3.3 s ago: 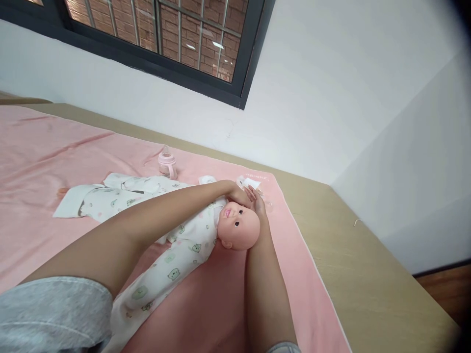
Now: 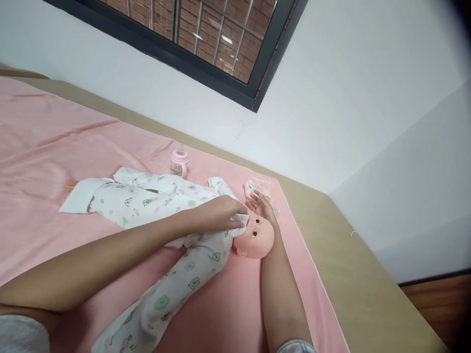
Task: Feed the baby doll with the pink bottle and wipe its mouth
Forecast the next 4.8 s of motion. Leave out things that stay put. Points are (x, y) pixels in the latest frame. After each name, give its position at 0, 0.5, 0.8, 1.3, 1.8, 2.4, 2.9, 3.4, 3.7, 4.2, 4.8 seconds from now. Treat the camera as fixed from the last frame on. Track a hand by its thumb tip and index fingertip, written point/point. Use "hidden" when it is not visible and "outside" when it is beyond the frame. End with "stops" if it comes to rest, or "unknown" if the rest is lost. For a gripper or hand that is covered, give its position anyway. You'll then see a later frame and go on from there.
white tissue: (240, 224) (237, 219) (236, 217) (239, 213) (243, 210) (247, 210) (247, 212) (244, 213) (242, 221) (242, 220) (240, 215)
left hand: (238, 222)/(230, 221) (236, 217)/(228, 218) (236, 216)/(231, 218) (236, 213)/(238, 216) (240, 211)/(243, 215) (244, 211)/(247, 218) (243, 213)/(245, 221) (244, 213)/(245, 219) (237, 221)/(231, 224) (237, 222)/(231, 222) (237, 218)/(233, 221)

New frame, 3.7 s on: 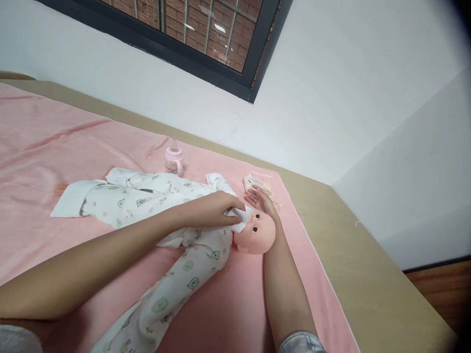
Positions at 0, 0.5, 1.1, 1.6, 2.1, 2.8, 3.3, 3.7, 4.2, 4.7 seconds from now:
white tissue: (241, 218) (241, 216) (240, 211) (242, 206) (246, 202) (248, 205) (248, 206) (245, 200) (224, 183) (240, 180)
left hand: (235, 218)/(229, 221) (236, 219)/(229, 220) (236, 214)/(231, 218) (239, 209)/(241, 211) (236, 205)/(247, 210) (235, 207)/(249, 215) (235, 207)/(249, 215) (235, 203)/(248, 209) (213, 178)/(221, 181) (201, 164)/(211, 161)
right hand: (257, 189)/(255, 187) (257, 189)/(254, 186) (255, 187)/(254, 186) (257, 189)/(254, 186) (257, 188)/(254, 186) (257, 188)/(254, 186) (258, 188)/(254, 186) (259, 188)/(256, 186) (244, 189)/(246, 195) (249, 182)/(244, 185)

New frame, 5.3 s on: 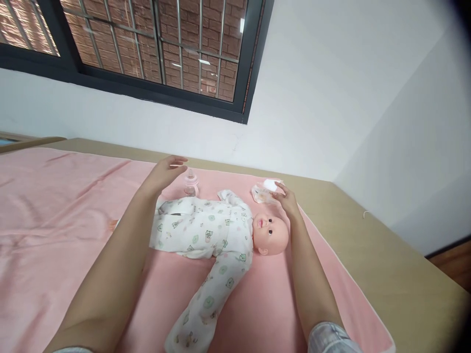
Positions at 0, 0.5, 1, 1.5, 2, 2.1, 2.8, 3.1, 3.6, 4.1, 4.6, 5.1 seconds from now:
white tissue: (272, 185) (270, 189) (267, 183) (264, 194) stops
pink baby bottle: (191, 183) (191, 183) (191, 183) (191, 183) (192, 184) (192, 185) (194, 176) (225, 187) (241, 197) (244, 197) (282, 183) (289, 202)
clear bottle cap: hidden hidden hidden (281, 205) (284, 208) (284, 209) (292, 210) (298, 185) (267, 181) (257, 185) (300, 175) (296, 195)
left hand: (188, 168)/(187, 162) (190, 170)/(191, 166) (185, 171)/(185, 167) (184, 183)/(183, 169) (194, 194)/(189, 173) (194, 192)/(190, 174) (199, 177)/(194, 163) (224, 192)/(224, 167) (237, 208)/(244, 173) (245, 207)/(247, 168) (241, 193)/(238, 167) (233, 189)/(233, 176)
right hand: (273, 193)/(274, 183) (276, 192)/(274, 186) (270, 186)/(271, 181) (288, 193)/(285, 191) (281, 211)/(290, 202) (282, 211)/(291, 203) (289, 204)/(300, 199) (294, 184)/(305, 177) (268, 190)/(279, 168) (246, 203)/(262, 170) (285, 183)/(310, 164) (289, 201)/(301, 186)

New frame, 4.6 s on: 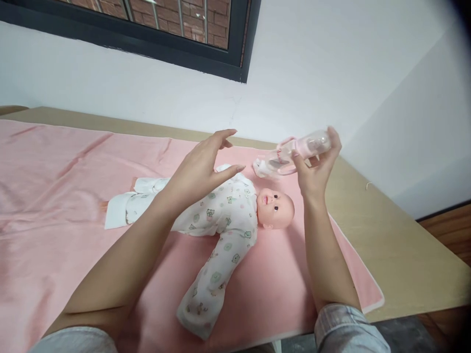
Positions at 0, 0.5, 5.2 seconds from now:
pink baby bottle: (291, 155) (293, 176) (295, 177)
clear bottle cap: (316, 143) (301, 168) (303, 165)
left hand: (243, 168)/(238, 134) (233, 163)/(232, 147) (242, 221)/(266, 196)
right hand: (295, 154)/(328, 129) (293, 175)/(307, 158) (350, 156)/(352, 133)

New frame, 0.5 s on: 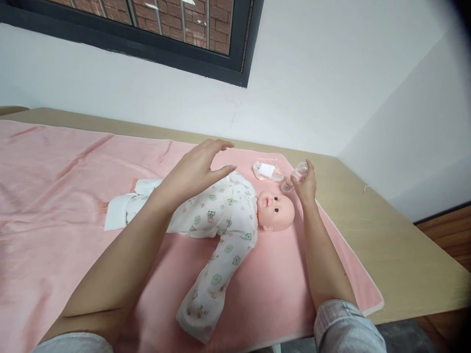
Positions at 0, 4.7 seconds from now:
left hand: (236, 165)/(235, 149) (244, 222)/(268, 198)
right hand: (293, 178)/(307, 161) (350, 159)/(352, 138)

